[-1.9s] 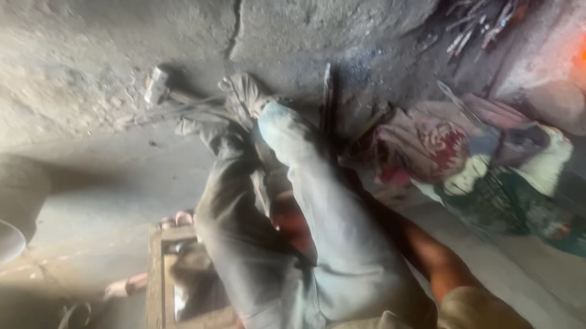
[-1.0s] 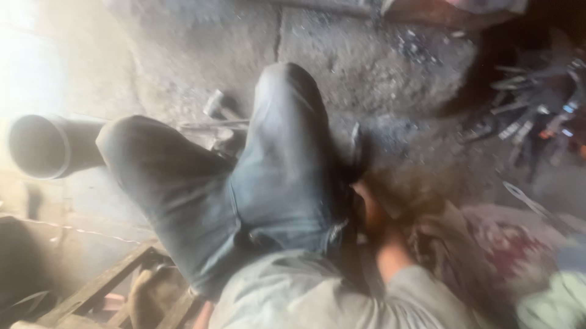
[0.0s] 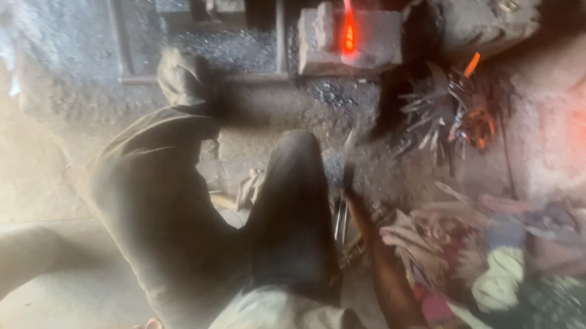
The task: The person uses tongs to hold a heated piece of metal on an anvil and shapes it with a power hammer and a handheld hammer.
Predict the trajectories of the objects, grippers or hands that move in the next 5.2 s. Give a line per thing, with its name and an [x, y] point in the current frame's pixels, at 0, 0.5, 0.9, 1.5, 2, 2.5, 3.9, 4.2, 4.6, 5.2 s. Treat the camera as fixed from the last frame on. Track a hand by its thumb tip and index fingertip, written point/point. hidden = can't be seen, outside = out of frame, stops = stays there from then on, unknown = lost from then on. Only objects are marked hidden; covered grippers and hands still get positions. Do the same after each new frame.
long steel tongs: [346, 178] [373, 119] [366, 100] [359, 111] [361, 112] [362, 100] [221, 18] [224, 22] [224, 21] [236, 7]
red-hot curved metal blade: [350, 41] [350, 41] [350, 41] [350, 41] [350, 41] outside outside outside outside outside
power hammer treadle bar: [215, 80] [215, 80] [215, 80] [209, 76] outside [201, 66] [188, 75] stops
left hand: [191, 214]/[196, 219] [50, 221]/[77, 221] [64, 192]/[72, 186] [201, 60]/[222, 70] outside [203, 48]/[207, 64] [245, 84]/[259, 103] [244, 83]/[256, 102] [243, 77]/[258, 100] [247, 63]/[267, 72]
right hand: [339, 192]/[342, 188] [367, 135]/[367, 134] [356, 111]/[357, 123] [347, 117]/[350, 133] [350, 123]/[350, 140] [354, 110]/[359, 127] [220, 49]/[231, 65] [220, 47]/[231, 64] [223, 46]/[229, 60] [242, 36]/[248, 47]

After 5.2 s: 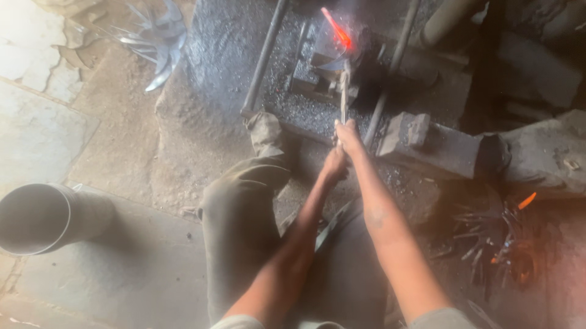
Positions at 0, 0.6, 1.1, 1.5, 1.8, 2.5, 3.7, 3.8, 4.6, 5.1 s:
long steel tongs: [343, 102] [334, 100] [326, 99] [327, 105] [330, 102] [332, 118] [331, 125] [334, 129] [330, 131] [332, 112]
red-hot curved metal blade: [343, 41] [341, 40] [332, 43] [345, 48] [351, 45] [349, 61] [338, 58] [342, 61] [347, 63] [350, 55]
left hand: [338, 141]/[346, 152] [328, 141]/[325, 153] [320, 148]/[318, 159] [323, 147]/[318, 160] [325, 143]/[320, 158] [330, 164]/[323, 172] [326, 175]/[335, 194] [326, 173]/[335, 192] [325, 170]/[326, 191] [327, 159]/[322, 166]
right hand: [335, 120]/[335, 129] [334, 107]/[328, 115] [325, 111]/[321, 120] [324, 112]/[322, 122] [328, 108]/[326, 120] [334, 127]/[330, 139] [325, 143]/[325, 156] [326, 142]/[326, 155] [327, 141]/[324, 151] [334, 122]/[329, 131]

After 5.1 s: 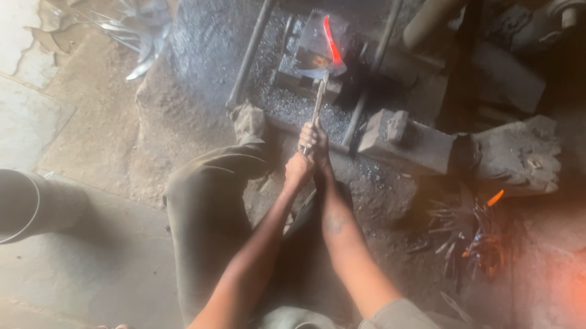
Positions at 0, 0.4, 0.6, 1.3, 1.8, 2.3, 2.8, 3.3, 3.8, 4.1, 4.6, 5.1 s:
long steel tongs: [317, 110] [317, 117] [316, 123] [318, 118] [317, 127] [319, 119] stops
red-hot curved metal blade: [336, 55] [335, 64] [331, 57] [338, 67] [331, 62] [337, 68] [332, 60] [338, 67] [330, 56] [340, 64] [335, 59] [337, 66]
left hand: [310, 156]/[305, 163] [309, 161]/[304, 173] [308, 165]/[310, 188] [309, 165]/[301, 173] [307, 166]/[309, 191] [309, 165]/[302, 173] [313, 175]/[311, 178] [306, 167]/[301, 181] [308, 166]/[315, 180] [309, 162]/[308, 176] [309, 164]/[315, 181] [309, 166]/[304, 178]
right hand: [318, 119]/[314, 129] [315, 127]/[310, 139] [309, 135]/[307, 148] [318, 130]/[313, 140] [309, 135]/[308, 150] [319, 130]/[315, 142] [310, 134]/[309, 148] [316, 132]/[311, 143] [310, 134]/[310, 147] [318, 127]/[314, 139] [310, 133]/[308, 144] [314, 130]/[312, 143]

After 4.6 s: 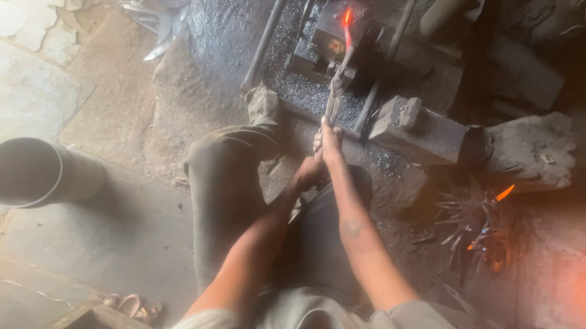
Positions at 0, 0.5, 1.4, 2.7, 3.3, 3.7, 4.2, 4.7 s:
red-hot curved metal blade: [349, 44] [351, 52] [346, 46] [348, 57] [347, 46] [351, 57] [342, 50] [345, 67]
left hand: [321, 149]/[327, 166] [321, 150]/[316, 163] [319, 149]/[320, 170] [313, 151]/[305, 158] [323, 172]/[326, 160] [316, 150]/[308, 158] [317, 155]/[321, 170] [314, 159]/[306, 168]

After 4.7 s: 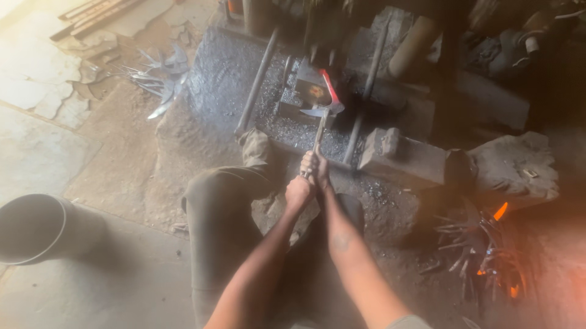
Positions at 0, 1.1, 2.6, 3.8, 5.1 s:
long steel tongs: [319, 137] [321, 131] [323, 131] [324, 130] [330, 131]
red-hot curved metal blade: [331, 91] [334, 83] [329, 73] [329, 70] [339, 68]
left hand: [311, 178]/[305, 188] [314, 170]/[307, 178] [321, 181]/[320, 177] [318, 168]/[321, 188] [323, 169]/[329, 188]

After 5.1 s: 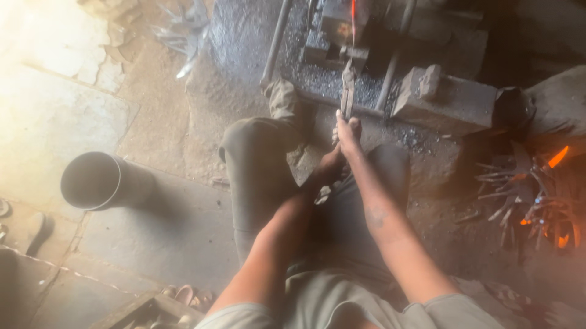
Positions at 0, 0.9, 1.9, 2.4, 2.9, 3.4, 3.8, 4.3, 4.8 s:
long steel tongs: [347, 99] [342, 97] [343, 80] [339, 82] [340, 90] [336, 107] [332, 109] [326, 113] [321, 120]
red-hot curved metal blade: [353, 27] [342, 28] [334, 26] [328, 25] [330, 34] [329, 42] [339, 40] [336, 54] [333, 54]
left hand: [341, 139]/[348, 159] [344, 142]/[350, 157] [349, 118]/[348, 132] [348, 123]/[349, 136] [351, 134]/[350, 146] [347, 153]/[352, 167] [333, 164]/[328, 157] [318, 172]/[312, 171] [308, 176]/[310, 177]
right hand: [339, 111]/[340, 124] [335, 111]/[335, 125] [341, 96]/[343, 102] [338, 99]/[341, 106] [338, 110]/[342, 117] [332, 127]/[335, 136] [320, 125]/[325, 136] [311, 130]/[322, 138] [305, 139]/[315, 147]

